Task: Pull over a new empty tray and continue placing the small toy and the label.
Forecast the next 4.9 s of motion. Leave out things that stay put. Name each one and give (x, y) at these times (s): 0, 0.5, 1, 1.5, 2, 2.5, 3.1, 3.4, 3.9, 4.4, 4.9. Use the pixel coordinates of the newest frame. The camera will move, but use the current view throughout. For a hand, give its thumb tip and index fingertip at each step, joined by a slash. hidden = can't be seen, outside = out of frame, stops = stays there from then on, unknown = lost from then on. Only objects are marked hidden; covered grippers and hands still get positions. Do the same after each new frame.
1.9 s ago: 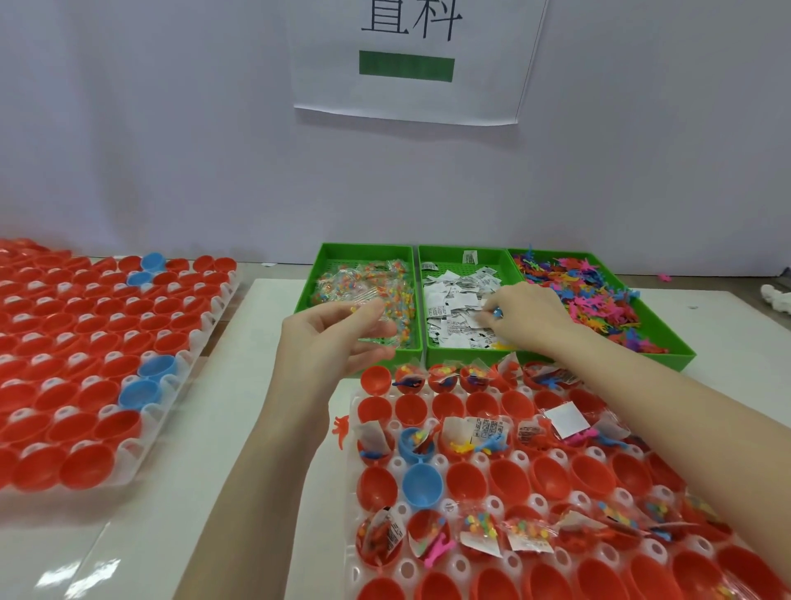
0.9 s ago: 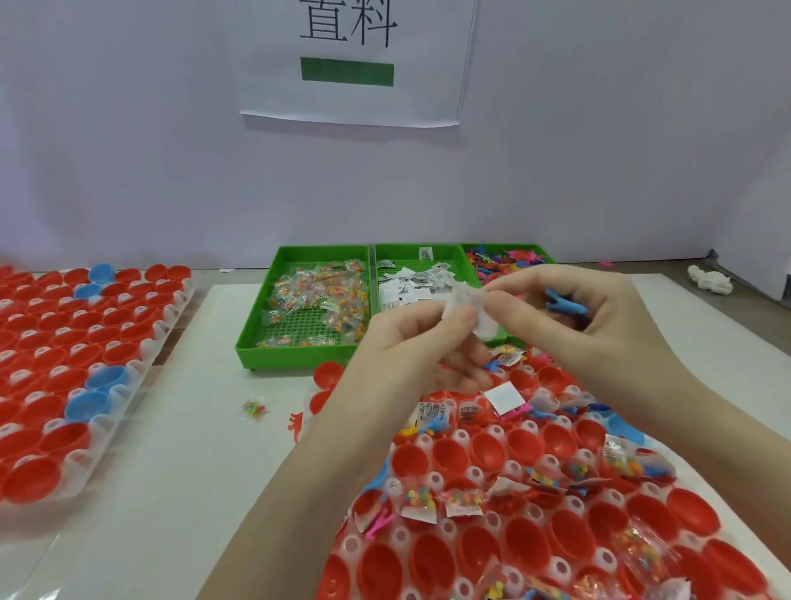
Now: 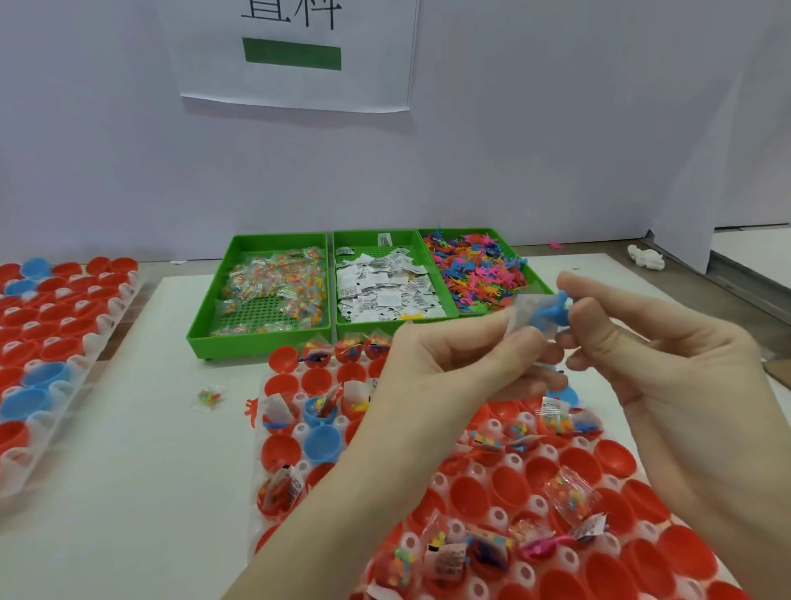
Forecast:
small blue plastic toy: (554, 312) (556, 357) (637, 492) (604, 506) (615, 508) stops
white paper label: (531, 314) (552, 351) (623, 493) hidden hidden hidden (611, 501) stops
clear packet of colorful beads: hidden hidden hidden hidden hidden hidden hidden hidden hidden (282, 291) (256, 294)
left hand: (543, 340)/(573, 321) (568, 374)/(582, 401) (497, 326)/(496, 349) (310, 266)/(318, 278) (294, 291)/(275, 288) (279, 310)/(246, 296) (273, 313)/(258, 315) (288, 307)/(268, 310) (325, 303)/(311, 260) (281, 295)/(286, 291) (255, 288)/(258, 286)
right hand: (596, 335)/(560, 276) (592, 400)/(541, 356) (621, 517)/(620, 506) (589, 513)/(599, 519) (550, 490)/(551, 484) (539, 503)/(521, 475) (550, 512)/(545, 479) (507, 348)/(515, 345) (477, 305)/(493, 286) (496, 282)/(503, 286) (516, 254)/(516, 249)

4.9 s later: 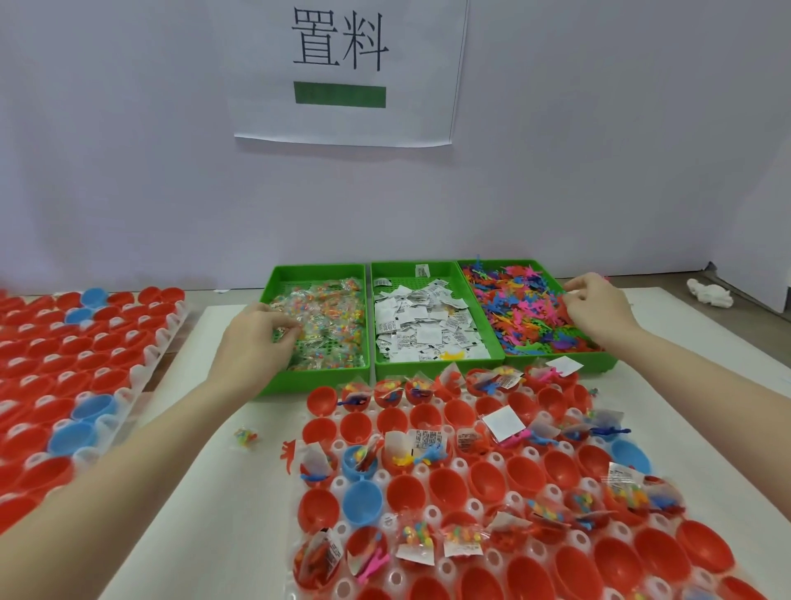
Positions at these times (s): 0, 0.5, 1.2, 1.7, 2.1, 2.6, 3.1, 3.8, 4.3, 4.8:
small red plastic toy: hidden hidden hidden hidden (555, 407) (650, 512) (716, 487) (736, 529) (724, 573) (727, 580)
white paper label: hidden hidden (433, 329) (430, 381) (491, 441) (636, 517) (741, 509) (745, 538) hidden hidden
clear packet of colorful beads: (294, 328) (277, 316) (308, 342) (410, 376) hidden hidden hidden hidden hidden hidden
left hand: (294, 323)/(297, 320) (277, 312)/(279, 312) (304, 328)/(313, 325) (417, 365)/(449, 382) (499, 436)/(529, 431) outside/(755, 576) outside (733, 540)/(725, 509) (422, 340)/(433, 351) (310, 351)/(296, 346)
right hand: (564, 290)/(564, 284) (464, 313)/(474, 305) (418, 326)/(438, 335) (429, 387)/(435, 402) (590, 465)/(517, 377) outside/(712, 440) (773, 580)/(775, 526) (737, 549)/(738, 561) (738, 596)/outside outside

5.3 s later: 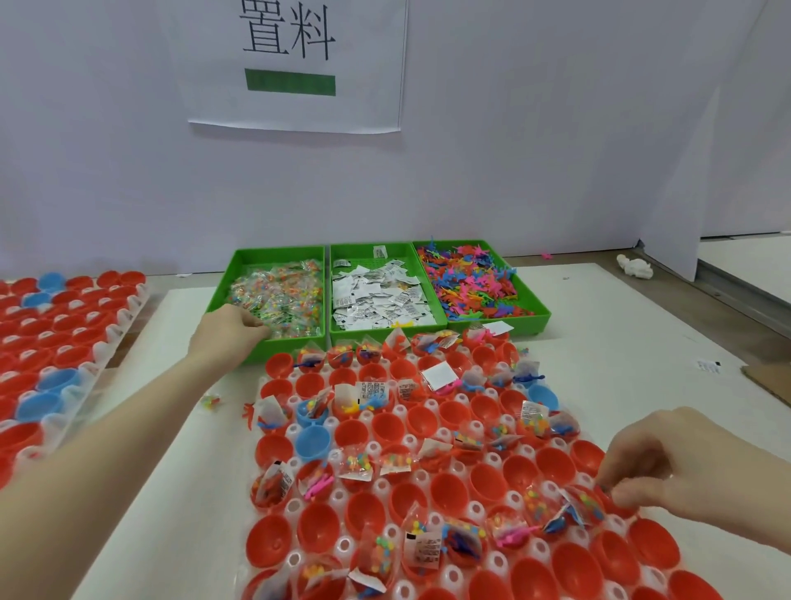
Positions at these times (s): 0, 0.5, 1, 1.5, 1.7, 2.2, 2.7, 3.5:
clear packet of colorful beads: hidden hidden (251, 303) (247, 315) (236, 303) (209, 334) hidden hidden
left hand: (271, 324)/(262, 328) (274, 318)/(266, 322) (252, 293)/(251, 298) (244, 306)/(246, 310) (234, 299)/(242, 312) (226, 306)/(197, 304) (194, 407)/(188, 401) (181, 412)/(196, 395)
right hand: (608, 496)/(607, 506) (608, 494)/(601, 489) (537, 383)/(539, 376) (463, 310)/(476, 306) (480, 308)/(473, 308) (475, 267)/(472, 274) (386, 302)/(404, 304) (386, 266)/(399, 277)

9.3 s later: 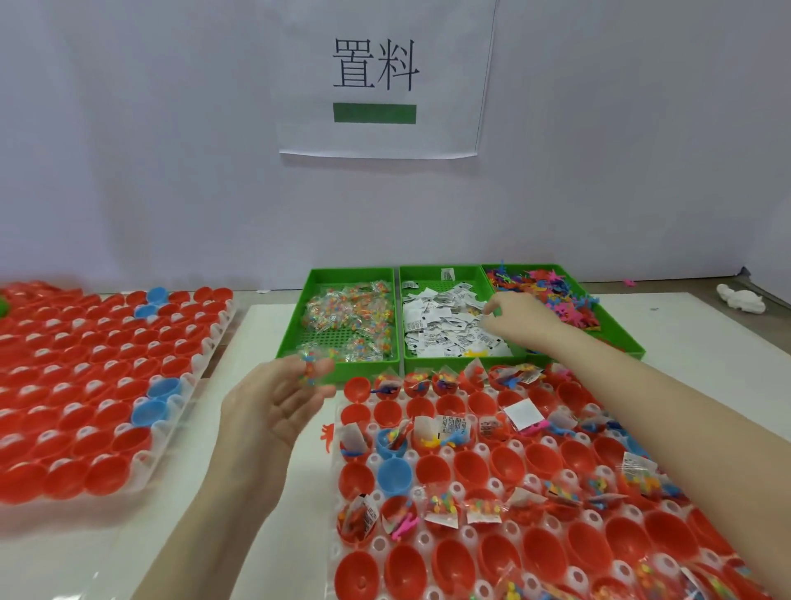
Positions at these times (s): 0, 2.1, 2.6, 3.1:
small red plastic animal toy: hidden (603, 589) outside outside
right hand: (481, 316)/(484, 315) (542, 516)/(456, 523) outside/(553, 533) outside/(459, 538)

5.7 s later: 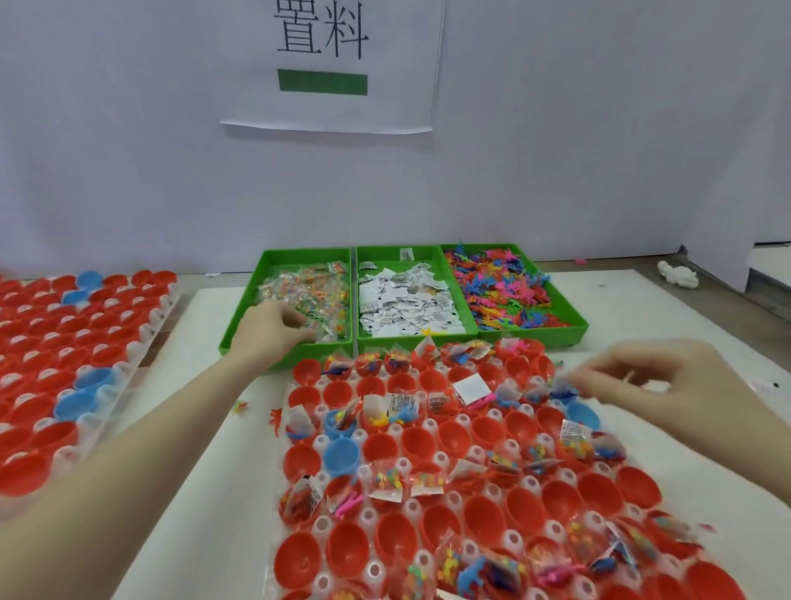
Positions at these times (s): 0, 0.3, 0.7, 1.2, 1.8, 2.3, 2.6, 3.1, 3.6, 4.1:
clear packet of colorful beads: (311, 329) (287, 300) (260, 333) (245, 361) (254, 369) (301, 367) hidden hidden hidden hidden
small yellow plastic toy: (431, 332) (431, 332) (431, 332) (431, 332) (416, 317) (398, 300) (367, 407) (373, 484) (307, 341) (346, 291)
left hand: (320, 327)/(307, 321) (294, 295)/(286, 298) (256, 318)/(257, 303) (238, 355)/(251, 339) (250, 360)/(263, 343) (301, 361)/(306, 346) (345, 385)/(384, 396) (366, 476)/(386, 426) (302, 339)/(310, 329) (347, 293)/(341, 285)
right hand: (555, 386)/(562, 406) (514, 296)/(512, 296) (491, 310)/(502, 318) (451, 302)/(445, 313) (429, 320)/(444, 318) (385, 274)/(396, 297) (352, 366)/(380, 386) (380, 346)/(368, 374) (483, 286)/(462, 290) (434, 305)/(448, 309)

